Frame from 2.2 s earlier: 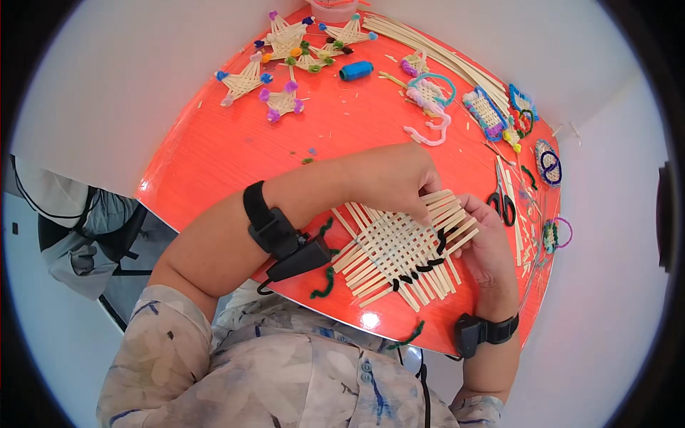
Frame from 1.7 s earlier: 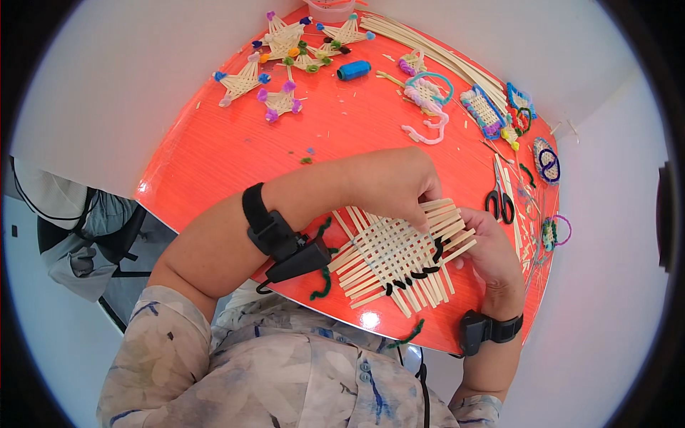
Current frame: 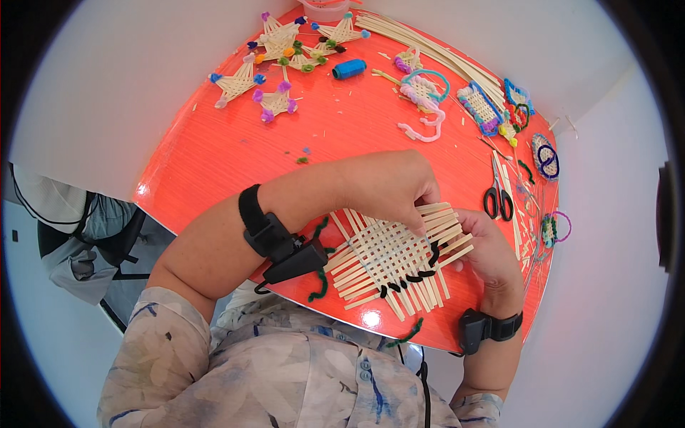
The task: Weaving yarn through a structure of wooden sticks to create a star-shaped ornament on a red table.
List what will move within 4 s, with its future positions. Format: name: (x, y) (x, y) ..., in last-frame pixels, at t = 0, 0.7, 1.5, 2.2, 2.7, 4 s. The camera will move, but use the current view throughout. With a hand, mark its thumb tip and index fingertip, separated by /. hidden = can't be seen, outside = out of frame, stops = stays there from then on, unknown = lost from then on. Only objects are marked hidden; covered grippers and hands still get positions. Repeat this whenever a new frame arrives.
woven wooden stick lattice: (395, 253) (394, 251) (398, 254) (396, 251) (399, 249) (415, 223)
black pipe cleaner: (433, 255) (433, 253) (437, 255) (436, 250) (440, 246) (451, 204)
left hand: (416, 234)/(420, 222) (415, 233)/(422, 221) (418, 235)/(423, 219) (416, 232)/(420, 216) (421, 232)/(425, 217) (424, 190)/(413, 182)
right hand: (443, 241)/(430, 232) (443, 237)/(429, 227) (441, 231)/(425, 224) (441, 230)/(427, 225) (444, 202)/(430, 185) (447, 208)/(461, 202)

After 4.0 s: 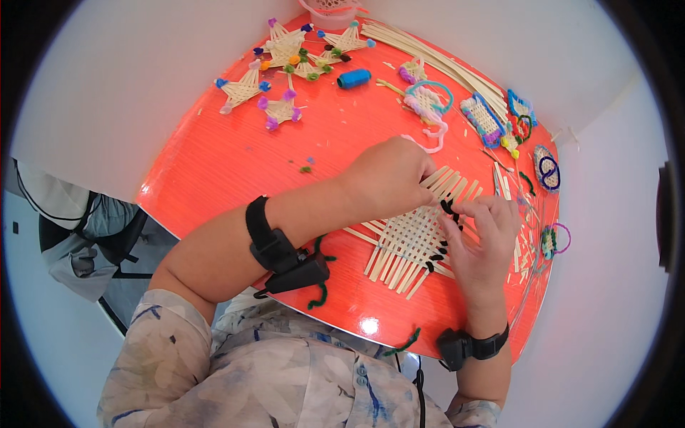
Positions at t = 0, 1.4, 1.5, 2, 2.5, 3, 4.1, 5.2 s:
woven wooden stick lattice: (415, 234) (419, 232) (421, 236) (422, 235) (428, 232) (428, 236) (421, 258) (404, 274)
black pipe cleaner: (452, 216) (444, 211) (447, 217) (461, 216) (466, 220) (466, 223) (464, 249) (444, 278)
left hand: (426, 202)/(415, 193) (431, 201)/(421, 193) (433, 206)/(424, 199) (430, 207)/(423, 193) (437, 202)/(429, 195) (440, 203)/(431, 194) (438, 239)/(431, 227) (424, 260)/(430, 244)
right hand: (448, 220)/(462, 215) (447, 234)/(441, 220) (445, 237)/(439, 224) (473, 215)/(469, 207) (481, 218)/(480, 213) (471, 216)/(476, 213) (491, 222)/(495, 218) (455, 258)/(445, 252)

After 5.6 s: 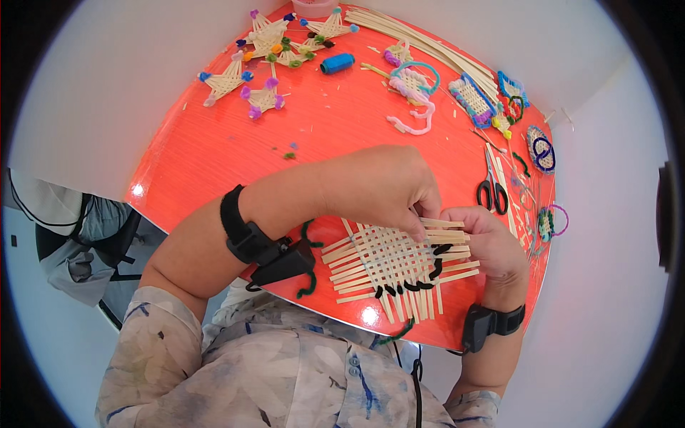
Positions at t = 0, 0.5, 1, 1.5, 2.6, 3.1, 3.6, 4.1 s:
woven wooden stick lattice: (395, 258) (399, 256) (408, 235) (416, 219) (415, 210) (416, 218) (413, 218) (420, 219)
black pipe cleaner: (438, 261) (440, 258) (448, 229) (443, 191) (442, 182) (442, 197) (447, 206) (457, 198)
left hand: (412, 243)/(421, 228) (412, 240)/(418, 225) (423, 219)/(418, 204) (422, 188)/(407, 180) (421, 175)/(409, 169) (425, 185)/(416, 180) (428, 180)/(416, 175) (431, 189)/(418, 176)
right hand: (444, 242)/(427, 234) (443, 220)/(441, 202) (452, 193)/(454, 186) (444, 196)/(451, 190) (437, 214)/(450, 206) (446, 207)/(445, 196) (442, 205)/(443, 192) (468, 193)/(461, 186)

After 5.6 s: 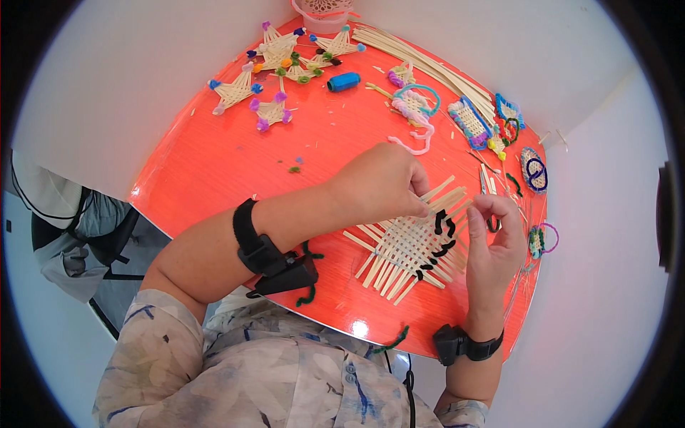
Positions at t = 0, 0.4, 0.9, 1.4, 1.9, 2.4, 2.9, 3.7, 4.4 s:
woven wooden stick lattice: (409, 242) (410, 251) (410, 256) (409, 253) (403, 245) (403, 252) (401, 253) (402, 257) (392, 257)
black pipe cleaner: (449, 230) (450, 241) (450, 245) (448, 242) (430, 233) (445, 241) (441, 242) (444, 244) (438, 253)
left hand: (420, 212)/(415, 205) (425, 224)/(419, 215) (426, 233)/(433, 221) (425, 229)/(430, 219) (418, 217)/(414, 204) (418, 227)/(415, 218) (415, 231)/(412, 219) (415, 233)/(406, 222) (405, 237)/(403, 219)
right hand: (469, 211)/(479, 205) (457, 213)/(472, 207) (456, 218)/(464, 210) (461, 213)/(467, 210) (433, 243)/(432, 230) (443, 231)/(453, 222) (451, 227)/(461, 221) (456, 221)/(463, 216) (452, 228)/(458, 220)

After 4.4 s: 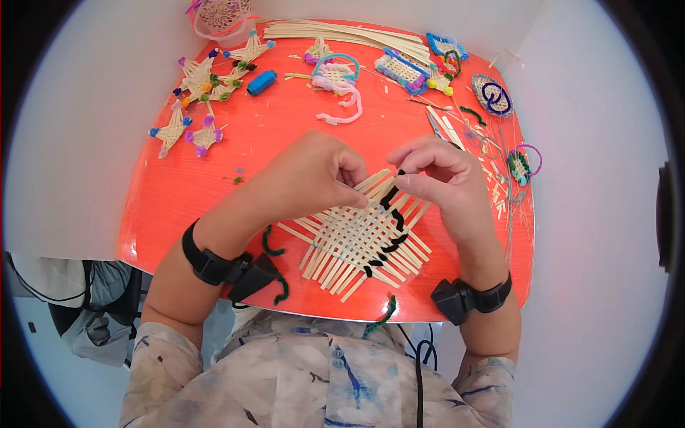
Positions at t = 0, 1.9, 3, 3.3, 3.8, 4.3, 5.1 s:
woven wooden stick lattice: (354, 232) (354, 225) (357, 218) (357, 223) (357, 238) stops
black pipe cleaner: (395, 214) (393, 206) (397, 199) (395, 202) (398, 221) stops
left hand: (361, 208)/(353, 191) (363, 192)/(363, 180) (364, 190)/(361, 179) (362, 192)/(359, 181) (366, 205)/(367, 192) (368, 213)/(370, 201) (366, 211)/(364, 195)
right hand: (401, 184)/(404, 173) (406, 156)/(404, 158) (405, 147)/(399, 151) (403, 149)/(398, 154) (411, 164)/(406, 170) (413, 171)/(408, 174) (399, 160)/(395, 166)

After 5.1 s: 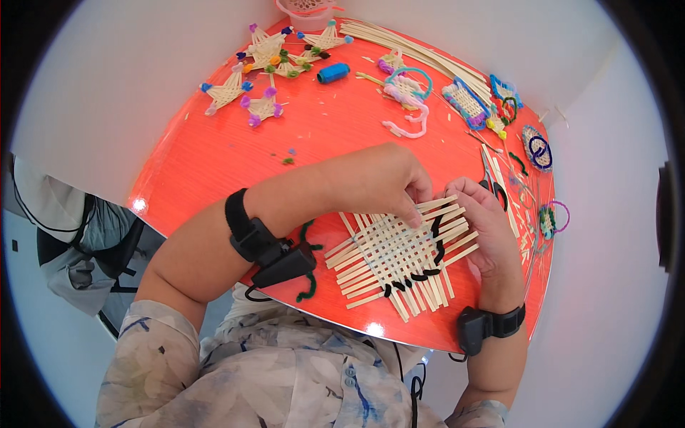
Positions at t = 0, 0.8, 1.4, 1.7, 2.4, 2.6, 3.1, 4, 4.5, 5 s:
woven wooden stick lattice: (398, 251) (394, 259) (389, 258) (389, 256) (392, 257) (394, 254) (397, 252) (400, 241) (413, 223) (416, 232)
black pipe cleaner: (439, 243) (436, 255) (432, 258) (432, 259) (433, 262) (433, 259) (438, 252) (439, 233) (453, 201) (456, 211)
left hand: (413, 226)/(413, 211) (413, 238)/(416, 222) (411, 238)/(415, 224) (410, 239)/(416, 226) (414, 241)/(424, 225) (417, 238)/(426, 220) (420, 233)/(419, 218) (414, 213)/(410, 203) (422, 189)/(413, 180) (425, 196)/(415, 185)
right hand: (454, 186)/(448, 190) (449, 217)/(448, 210) (443, 225)/(441, 222) (441, 228)/(441, 226) (438, 239)/(429, 232) (436, 235)/(427, 233) (437, 230)/(432, 223) (466, 205)/(443, 183) (441, 199)/(449, 192) (445, 201)/(453, 198)

